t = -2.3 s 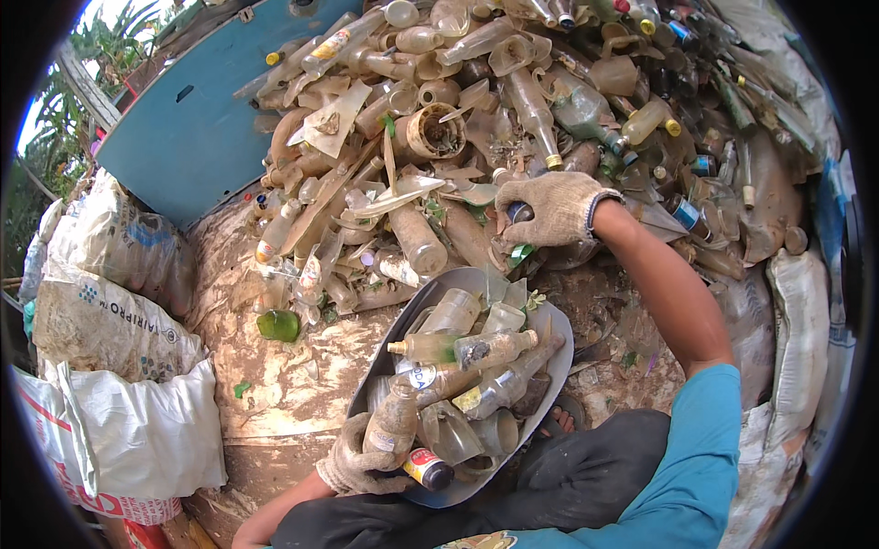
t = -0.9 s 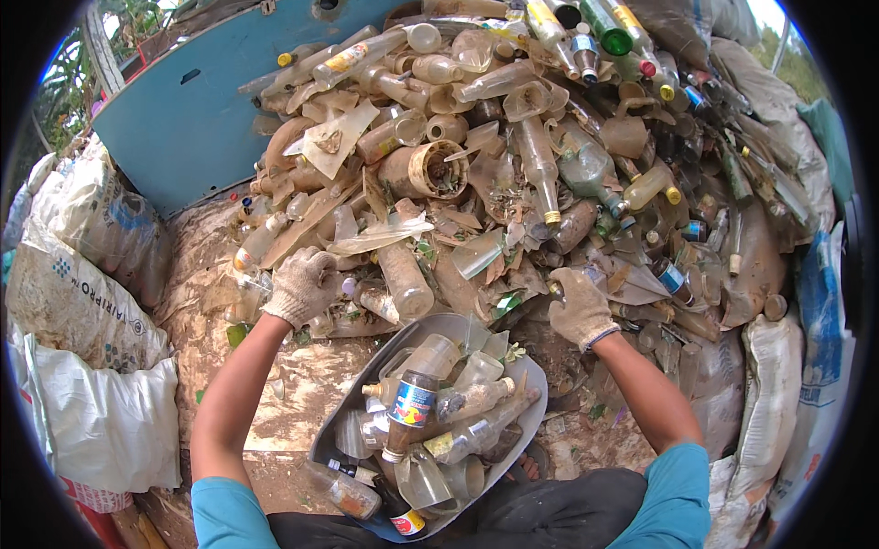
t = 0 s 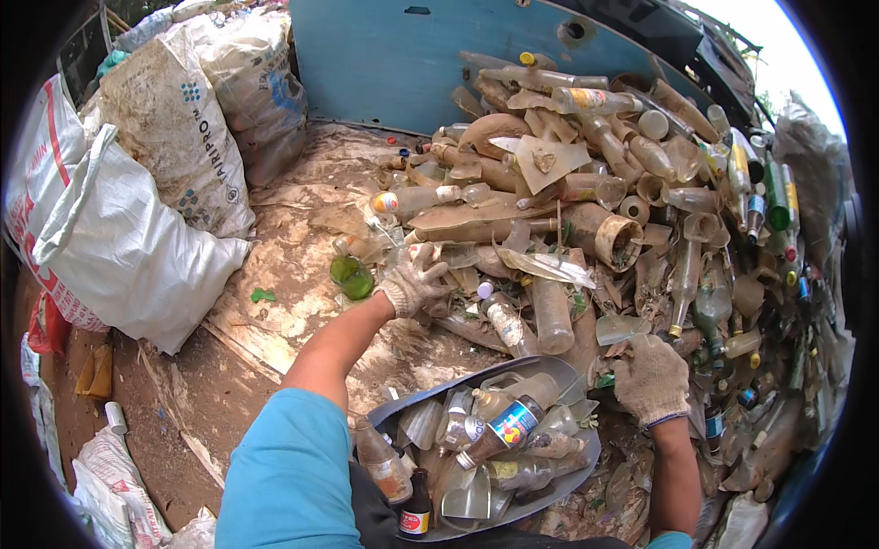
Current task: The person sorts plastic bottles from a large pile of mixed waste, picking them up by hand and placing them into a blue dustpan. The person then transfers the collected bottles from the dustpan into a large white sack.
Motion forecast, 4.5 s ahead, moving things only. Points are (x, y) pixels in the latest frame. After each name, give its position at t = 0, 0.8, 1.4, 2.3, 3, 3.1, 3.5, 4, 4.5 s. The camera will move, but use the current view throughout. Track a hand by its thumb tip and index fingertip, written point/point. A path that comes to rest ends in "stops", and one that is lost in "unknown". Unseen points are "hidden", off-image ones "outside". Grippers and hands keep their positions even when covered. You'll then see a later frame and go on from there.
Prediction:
blue dustpan: (483, 447) (483, 447) (483, 447) (483, 447) (483, 447) (483, 447) (476, 447) (482, 456) (467, 465)
dark bottle with red and yellow label: (415, 508) (415, 508) (415, 508) (415, 508) (415, 508) (415, 508) (415, 508) (415, 523) (384, 547)
small clear bottle with worn orange label: (383, 464) (383, 464) (383, 464) (383, 464) (383, 464) (383, 464) (383, 464) (384, 472) (358, 493)
clear vodka bottle: hidden hidden (537, 369) (441, 505) (426, 479) (430, 472) (430, 472) (442, 477) (417, 499)
small dusty clear bottle: hidden (454, 295) (435, 342) (453, 431) (381, 432) (378, 432) (367, 449) (420, 446) (398, 456)
left hand: (427, 311)/(449, 290) (467, 316)/(454, 293) (451, 295)/(455, 311) (454, 426)/(450, 409) (367, 430)/(381, 389) (369, 420)/(374, 386) (359, 420)/(387, 441) (389, 513)/(394, 481) (360, 528)/(360, 499)
right hand: (616, 367)/(629, 353) (488, 301)/(484, 284) (577, 342)/(611, 351) (461, 492)/(472, 483) (426, 461)/(414, 425) (453, 450)/(450, 412) (573, 439)/(568, 430) (582, 442)/(574, 434) (579, 447)/(572, 436)

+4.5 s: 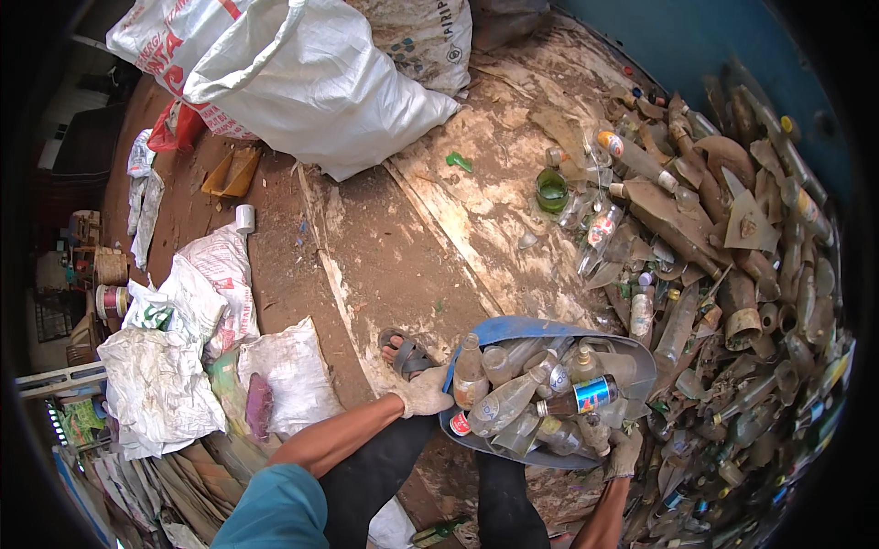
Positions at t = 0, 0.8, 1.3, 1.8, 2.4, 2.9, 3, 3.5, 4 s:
blue dustpan: (547, 393) (228, 99) (299, 156) (287, 143) (272, 118) (278, 119) (278, 119) (278, 119) (270, 115)
plain white sack: (323, 89) (323, 89) (323, 89) (320, 95) (318, 59) (333, 64) (333, 67) (332, 95) (321, 68)
brown bottle with blue label: (584, 398) (207, 67) (313, 124) hidden hidden hidden hidden hidden hidden
dark bottle with red and yellow label: (461, 424) (145, 170) (256, 168) (245, 130) (250, 50) (251, 43) (251, 43) (251, 43) (285, 60)
small clear bottle with worn orange label: (468, 375) (143, 217) (236, 241) (232, 222) (237, 150) (208, 86) (208, 86) (208, 86) (235, 95)
clear vodka bottle: (505, 401) (180, 167) (274, 215) (274, 189) (269, 125) (237, 60) (237, 60) (237, 60) (265, 73)
small dusty clear bottle: (508, 357) (161, 204) (237, 236) (232, 212) (232, 139) (203, 72) (203, 72) (203, 72) (234, 82)
left hand: (450, 398)/(461, 374) (164, 227)/(173, 217) (256, 240)/(258, 239) (243, 214)/(249, 222) (218, 148)/(232, 165) (264, 74)/(270, 64) (260, 79)/(261, 78) (222, 127)/(220, 138) (226, 71)/(220, 72)
right hand: (611, 432)/(614, 421) outside/(283, 0) (329, 60)/(344, 73) (345, 58)/(359, 52) (303, 30)/(319, 28) outside outside (366, 76)/(375, 82) (240, 114)/(251, 98)

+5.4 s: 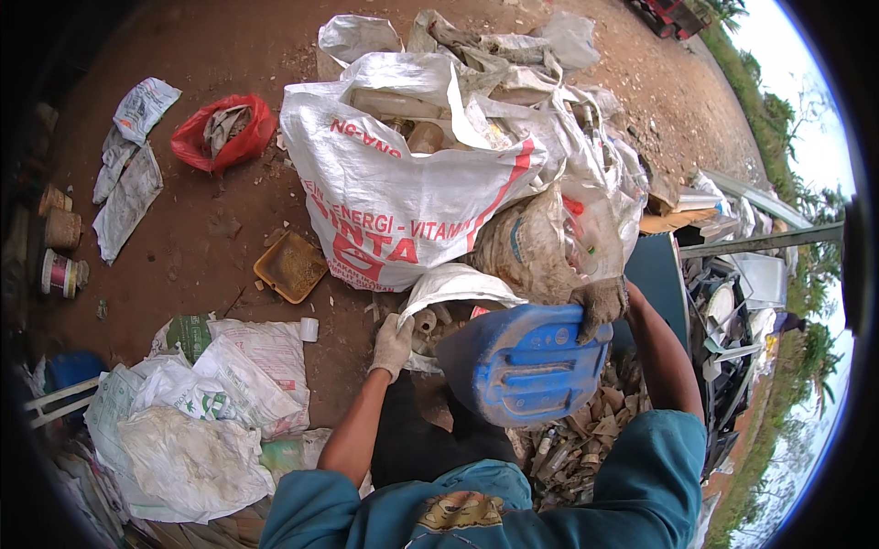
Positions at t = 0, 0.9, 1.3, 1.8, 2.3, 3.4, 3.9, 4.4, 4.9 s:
blue dustpan: (529, 364) (587, 186) (595, 202) stops
plain white sack: (446, 302) (441, 327) (451, 328) (467, 333) (464, 315) (465, 313) (498, 336) (518, 358) (518, 358)
dark bottle with red and yellow label: hidden (463, 320) (458, 316) (475, 336) (470, 334) hidden hidden hidden hidden
left hand: (410, 319)/(407, 328) (440, 380)/(429, 375) (477, 395)/(461, 393) (463, 389)/(433, 395) (423, 306)/(420, 300) (442, 241)/(435, 229) (562, 370)/(573, 359) (535, 385)/(547, 368) (556, 374)/(564, 368)
right hand: (577, 310)/(564, 299) (595, 240)/(594, 224) (490, 330)/(488, 335) (544, 327)/(548, 330) (531, 334)/(531, 329) (457, 414)/(455, 402) (519, 498)/(521, 499) (552, 453)/(556, 462) (532, 465)/(539, 470)

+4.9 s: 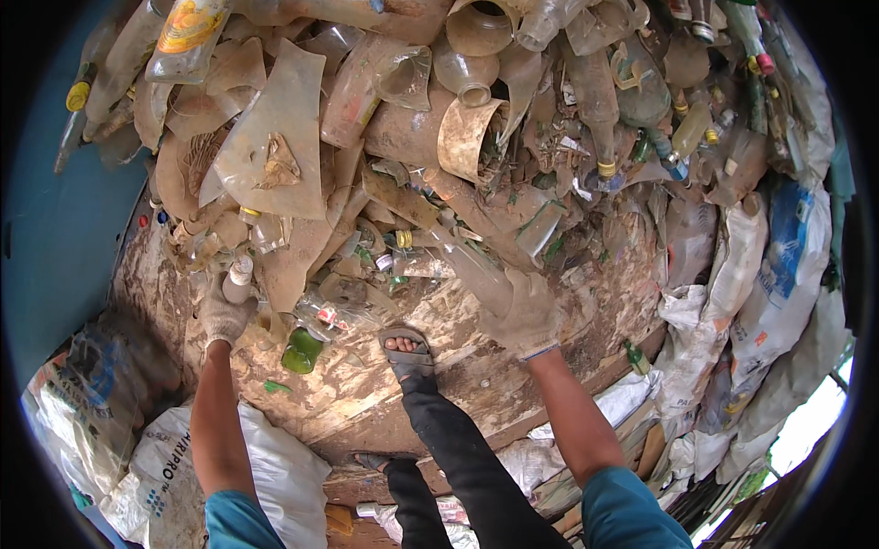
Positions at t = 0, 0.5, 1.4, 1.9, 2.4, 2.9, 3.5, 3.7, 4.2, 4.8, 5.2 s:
clear bottle with white cap and orange label: (238, 281) (435, 319) (435, 293) (420, 299) (434, 296) (295, 495) hidden outside outside outside outside
large clear bottle: (475, 269) (475, 263) hidden hidden (444, 248) (307, 423) hidden hidden hidden hidden hidden
dirty bottle with orange cap: (467, 209) (467, 209) (470, 262) (450, 286) (458, 288) (360, 470) hidden outside outside outside outside
left hand: (249, 299)/(232, 275) (429, 319)/(441, 302) (430, 295)/(432, 272) (421, 310)/(423, 286) (431, 291)/(432, 274) (325, 519)/(300, 435) unknown
right hand: (489, 306)/(511, 266) (487, 289)/(510, 254) (462, 282)/(503, 237) (464, 302)/(463, 255) (450, 291)/(457, 259) (357, 451)/(335, 389) outside outside outside/(237, 548) outside outside

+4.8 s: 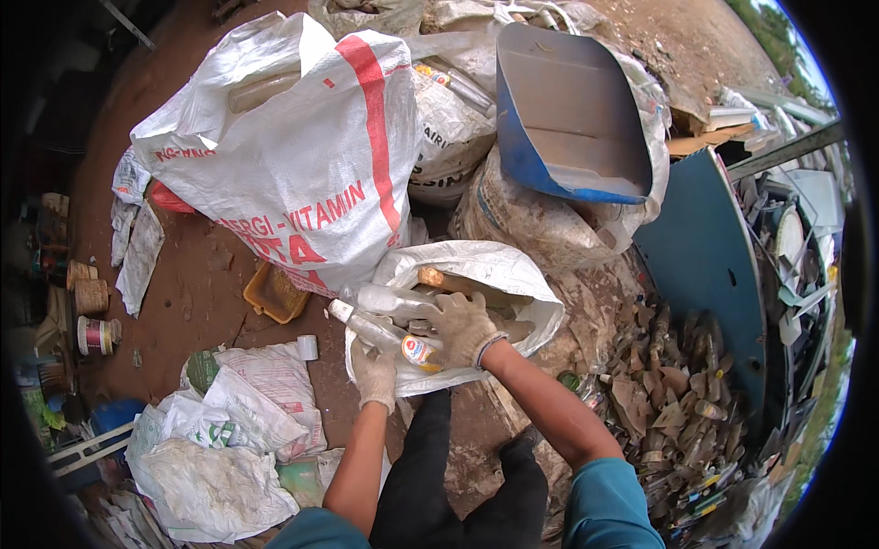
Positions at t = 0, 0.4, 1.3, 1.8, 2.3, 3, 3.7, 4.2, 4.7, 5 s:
plain white sack: (460, 316) (460, 316) (447, 329) (429, 313) (429, 325) (445, 338) (414, 334) (391, 283) stops
clear bottle with white cap and orange label: (389, 338) (382, 322) (429, 356) stops
large clear bottle: (401, 302) (401, 302) (354, 309) (388, 322) (426, 322) (426, 322) (426, 322) (426, 322) hidden hidden
left hand: (393, 348)/(367, 334) (359, 345)/(336, 322) (350, 337)/(351, 330) (305, 317)/(308, 308) (391, 295)/(389, 259) (401, 447)/(406, 430) (353, 335)/(334, 307) (298, 288)/(284, 279) (614, 419)/(619, 402) (639, 377)/(651, 356)
right hand: (437, 357)/(424, 309) (406, 347)/(398, 315) (390, 329)/(391, 291) (429, 334)/(428, 295) (496, 304)/(503, 259) (495, 409)/(494, 416) (529, 362)/(554, 346) (556, 360)/(559, 352) (634, 417)/(633, 415) (694, 407)/(708, 409)

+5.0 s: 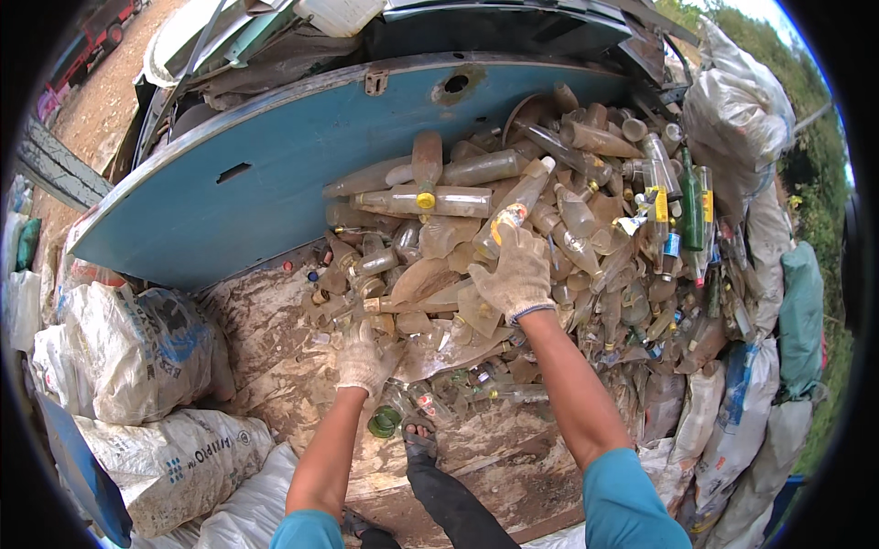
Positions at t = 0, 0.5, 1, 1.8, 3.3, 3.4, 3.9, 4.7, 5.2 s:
plain white sack: (254, 511) (254, 511) (254, 511) (254, 511) (306, 486) (305, 488) (311, 509) (275, 516) (275, 516)
long mud-brown bottle: (412, 302) (411, 326) (411, 381) hidden outside outside outside hidden hidden
clear bottle with white cap and orange label: (514, 210) (526, 191) (536, 223) hidden hidden hidden hidden hidden hidden
long clear bottle: (429, 202) (453, 211) (475, 234) hidden outside hidden outside hidden hidden
left hand: (389, 353)/(364, 321) (399, 352)/(379, 322) (435, 431)/(430, 429) unknown
right hand: (475, 272)/(500, 228) (474, 244)/(496, 215) (496, 280)/(521, 264) outside outside outside outside (419, 440)/(429, 431) (522, 463)/(517, 459)

